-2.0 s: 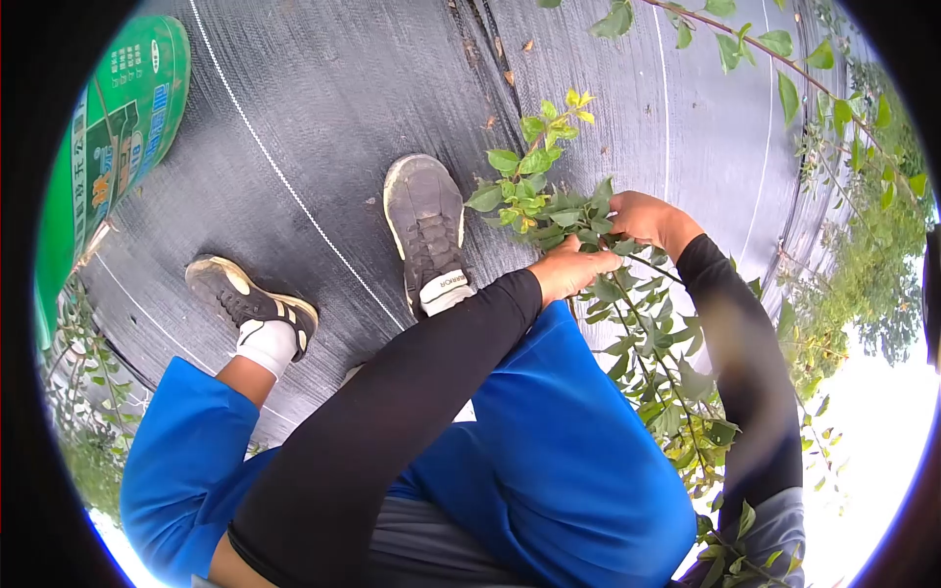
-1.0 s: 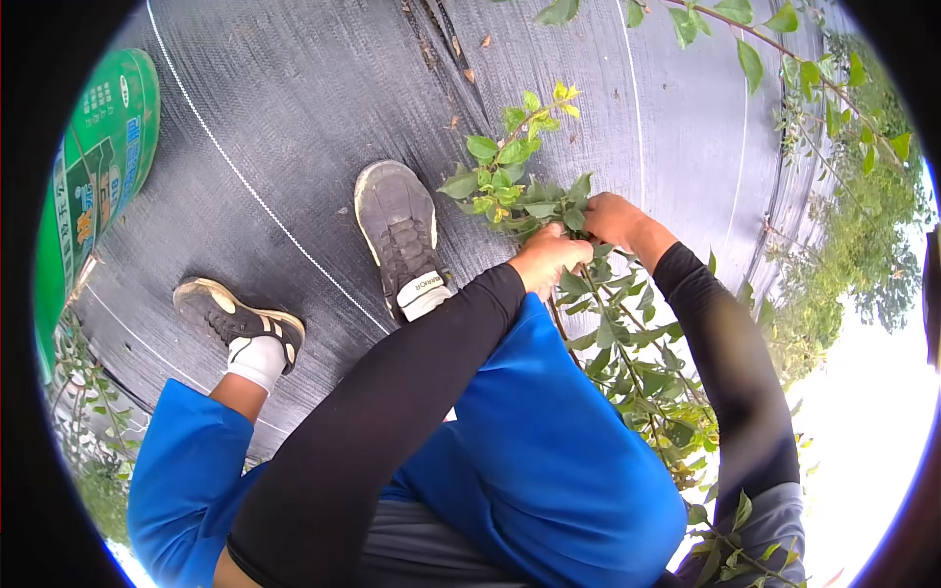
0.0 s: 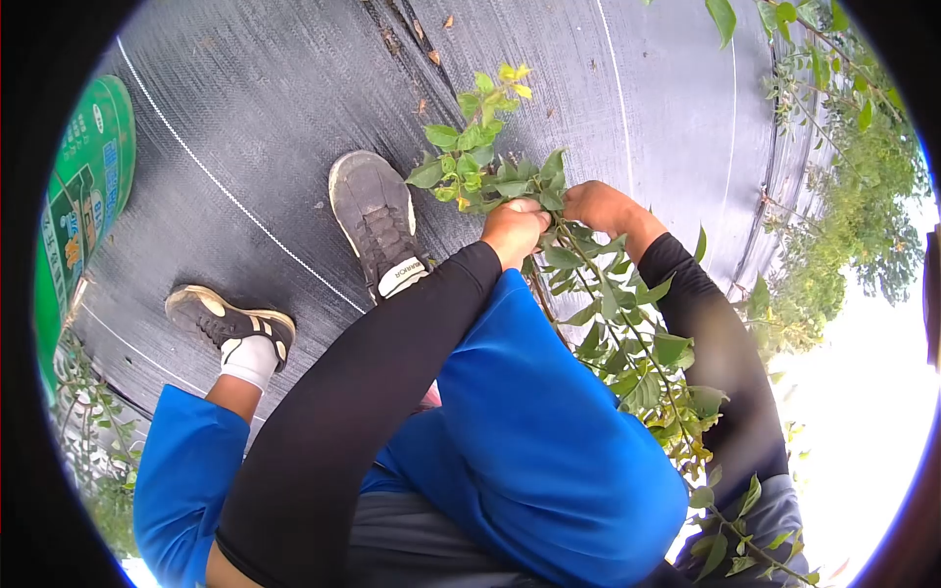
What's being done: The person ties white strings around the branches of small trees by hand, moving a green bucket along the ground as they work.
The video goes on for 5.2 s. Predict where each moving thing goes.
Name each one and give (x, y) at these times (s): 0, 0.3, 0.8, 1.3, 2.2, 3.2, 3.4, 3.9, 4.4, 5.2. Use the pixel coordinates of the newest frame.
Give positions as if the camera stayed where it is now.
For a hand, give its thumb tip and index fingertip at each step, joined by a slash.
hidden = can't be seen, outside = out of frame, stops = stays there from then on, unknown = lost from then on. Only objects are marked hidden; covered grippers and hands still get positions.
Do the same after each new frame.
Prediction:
small white string tie: hidden hidden hidden hidden hidden hidden (420, 228) (201, 557) hidden hidden
small pink clip: hidden hidden hidden hidden hidden (578, 183) (624, 131) outside hidden hidden
left hand: (548, 218)/(552, 210) (552, 207)/(550, 201) (549, 207)/(544, 200) (546, 205)/(540, 204) (544, 209)/(543, 211) (508, 249)/(507, 248) (414, 246)/(423, 242) (205, 563)/(207, 553) unknown
right hand: (562, 216)/(563, 214) (564, 211)/(567, 211) (568, 197)/(565, 191) (566, 203)/(571, 204) (569, 205)/(571, 204) (593, 181)/(595, 181) (638, 145)/(637, 141) outside unknown

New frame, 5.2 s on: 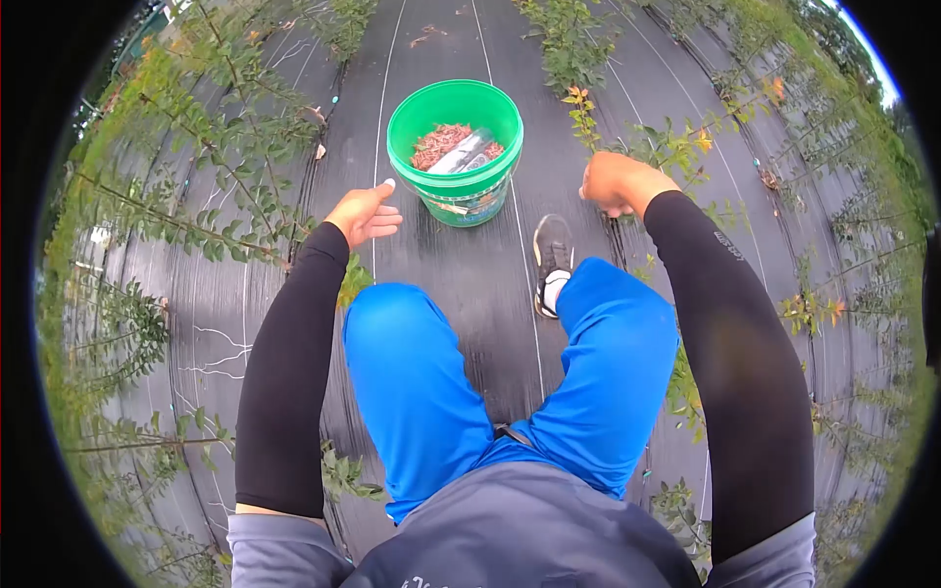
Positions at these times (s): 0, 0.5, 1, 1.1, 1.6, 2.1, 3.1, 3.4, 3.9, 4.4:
green plastic bucket: (457, 151) (460, 130) (451, 151) (437, 150) (420, 159) stops
left hand: (392, 182)/(385, 197) (422, 143)/(427, 149) (424, 162)/(424, 165) (414, 164)/(416, 167) (395, 171)/(401, 174) (395, 163)/(383, 154) (416, 151)/(404, 147) stops
right hand: (587, 193)/(600, 198) (585, 261)/(591, 267) (593, 410)/(592, 412) (588, 421)/(588, 423) (560, 396)/(557, 397) (652, 269)/(643, 267) (652, 268)/(654, 273) (649, 261)/(646, 257) (635, 272)/(635, 271) (632, 256)/(634, 256)

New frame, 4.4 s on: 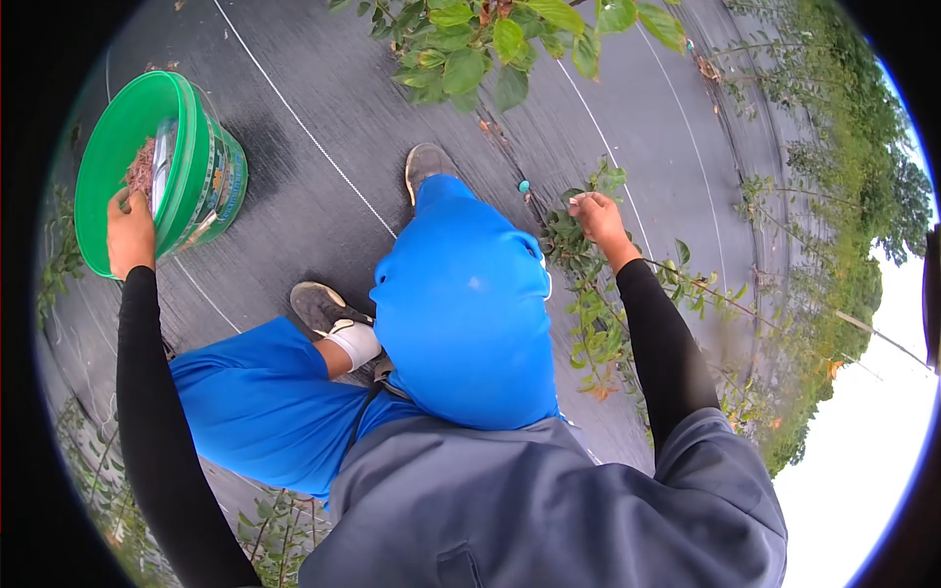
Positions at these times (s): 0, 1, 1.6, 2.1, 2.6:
right hand: (582, 205)/(583, 200) (553, 224)/(560, 219) (503, 240)/(503, 251) (553, 246)/(539, 239) (556, 245)/(542, 243)

